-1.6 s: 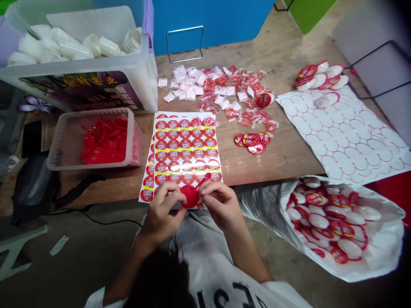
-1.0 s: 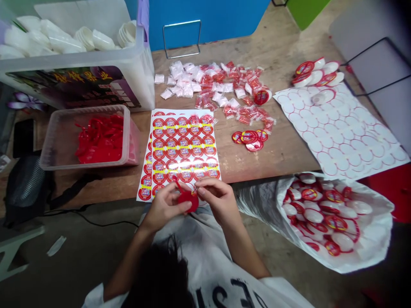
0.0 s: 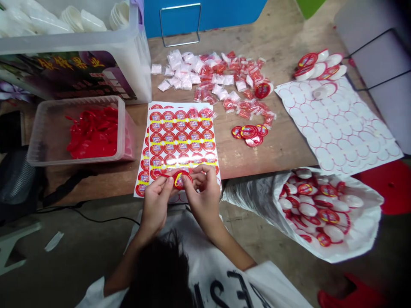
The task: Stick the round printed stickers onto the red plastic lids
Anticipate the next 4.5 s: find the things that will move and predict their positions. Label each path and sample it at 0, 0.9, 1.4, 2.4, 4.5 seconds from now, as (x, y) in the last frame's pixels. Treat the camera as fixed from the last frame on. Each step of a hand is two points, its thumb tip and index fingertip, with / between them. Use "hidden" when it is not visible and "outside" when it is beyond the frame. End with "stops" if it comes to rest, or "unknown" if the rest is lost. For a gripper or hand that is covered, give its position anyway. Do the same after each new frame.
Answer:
red plastic lid: (181, 180) (169, 177) (174, 178) (178, 192) (259, 145)
round printed sticker: (180, 180) (170, 177) (174, 178) (177, 192) (259, 145)
left hand: (176, 177)/(180, 174) (170, 178)/(169, 170) (171, 180)/(170, 170) unknown
right hand: (184, 178)/(193, 174) (192, 189)/(188, 176) (189, 199)/(175, 187) (184, 190)/(188, 198) (184, 171)/(180, 171)

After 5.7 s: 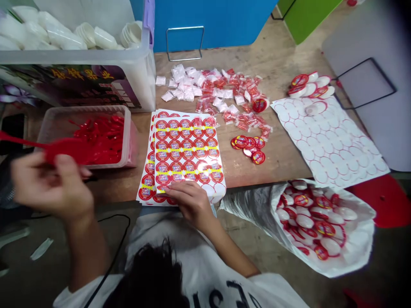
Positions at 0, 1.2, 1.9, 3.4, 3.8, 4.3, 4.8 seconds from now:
red plastic lid: (67, 151) (169, 170) (176, 173) (187, 192) (189, 190) stops
left hand: (88, 161)/(78, 156) (169, 169)/(166, 170) (175, 173)/(174, 175) (184, 187)/(184, 191) (186, 187)/(185, 195) (185, 187)/(185, 195) (186, 191)/(187, 199)
right hand: (178, 198)/(163, 193) (184, 201)/(168, 198) (179, 200)/(173, 202) (193, 191)/(202, 184) (192, 191)/(201, 187) (192, 191)/(203, 187) (191, 192)/(204, 190)

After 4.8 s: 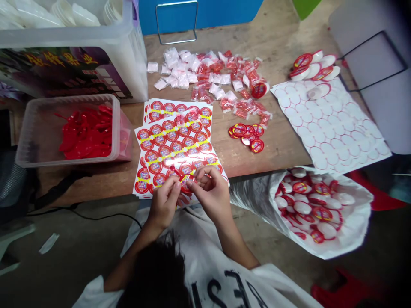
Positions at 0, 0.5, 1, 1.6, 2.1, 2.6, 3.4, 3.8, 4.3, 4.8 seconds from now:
red plastic lid: (184, 181) (180, 181) (174, 178) (185, 176) (184, 180) (182, 188) (183, 180) (187, 180) (191, 182) (196, 177)
round printed sticker: (186, 181) (180, 181) (174, 178) (185, 176) (184, 180) (182, 188) (183, 180) (187, 180) (191, 182) (196, 177)
left hand: (180, 183)/(182, 191) (176, 181)/(176, 187) (171, 179)/(171, 185) (184, 185)/(185, 189) (177, 181)/(179, 188) (182, 188)/(177, 196) (180, 184)/(180, 180) (183, 188)/(186, 185) (187, 189)/(190, 188) (192, 185)/(191, 186)
right hand: (185, 184)/(198, 180) (197, 185)/(184, 180) (196, 191)/(176, 187) (186, 176)/(182, 170) (183, 184)/(189, 176) (180, 195)/(182, 183) (184, 183)/(184, 184) (186, 184)/(190, 191) (189, 187)/(195, 192) (199, 179)/(207, 185)

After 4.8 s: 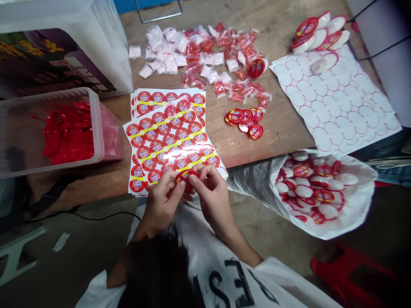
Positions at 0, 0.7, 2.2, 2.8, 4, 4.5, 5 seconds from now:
red plastic lid: (186, 176) (178, 181) (242, 110) stops
round printed sticker: (186, 176) (178, 181) (242, 110) stops
left hand: (184, 183)/(184, 184) (175, 178)/(173, 189) (162, 187)/(162, 165) (143, 188)/(136, 175) (164, 199)/(156, 200) (164, 201)/(158, 204) (164, 197)/(160, 202)
right hand: (191, 177)/(201, 182) (179, 187)/(185, 186) (167, 201)/(161, 196) (165, 193)/(161, 191) (166, 197)/(159, 196) (163, 202)/(163, 201) (162, 202)/(163, 200)

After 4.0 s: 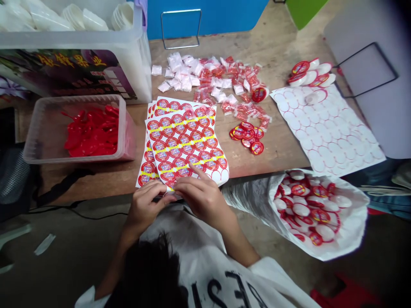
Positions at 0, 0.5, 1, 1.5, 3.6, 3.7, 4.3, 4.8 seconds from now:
red plastic lid: hidden hidden hidden hidden hidden hidden (76, 133) (186, 173)
sheet of round printed stickers: (185, 150) (186, 150) (187, 149) (188, 146) (194, 147) stops
round printed sticker: hidden hidden hidden hidden (225, 166) (224, 165) (217, 163) (202, 175)
left hand: (176, 196)/(169, 195) (176, 198)/(170, 200) (176, 195)/(173, 198) (180, 194)/(176, 194) (97, 135)/(101, 128) (101, 137)/(103, 130) (79, 129)/(61, 112) (188, 172)/(185, 170)
right hand: (179, 193)/(173, 192) (177, 197)/(177, 196) (177, 197)/(177, 195) (182, 185)/(182, 190) (227, 170)/(232, 166) (226, 169)/(230, 166) (220, 164)/(223, 162) (206, 172)/(205, 174)

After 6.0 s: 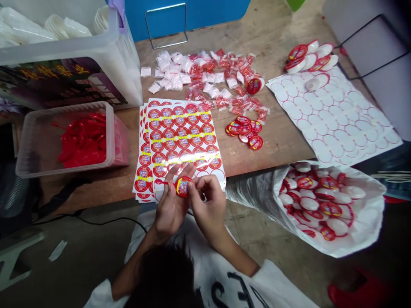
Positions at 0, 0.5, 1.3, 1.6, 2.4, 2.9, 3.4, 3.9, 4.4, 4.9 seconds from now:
left hand: (171, 179)/(177, 164) (173, 184)/(177, 172) (168, 184)/(173, 166) (170, 182)/(175, 165) (176, 180)/(183, 166) (189, 188)/(186, 169) (183, 184)/(189, 178) (179, 187)/(188, 180) (173, 181)/(189, 176) (176, 179)/(186, 176)
right hand: (190, 184)/(197, 192) (192, 186)/(196, 188) (200, 193)/(182, 180) (199, 192)/(180, 182) (196, 188)/(185, 182) (189, 189)/(193, 186) (185, 193)/(194, 195) (186, 196)/(196, 200) (187, 194)/(196, 194) (186, 191)/(188, 199)

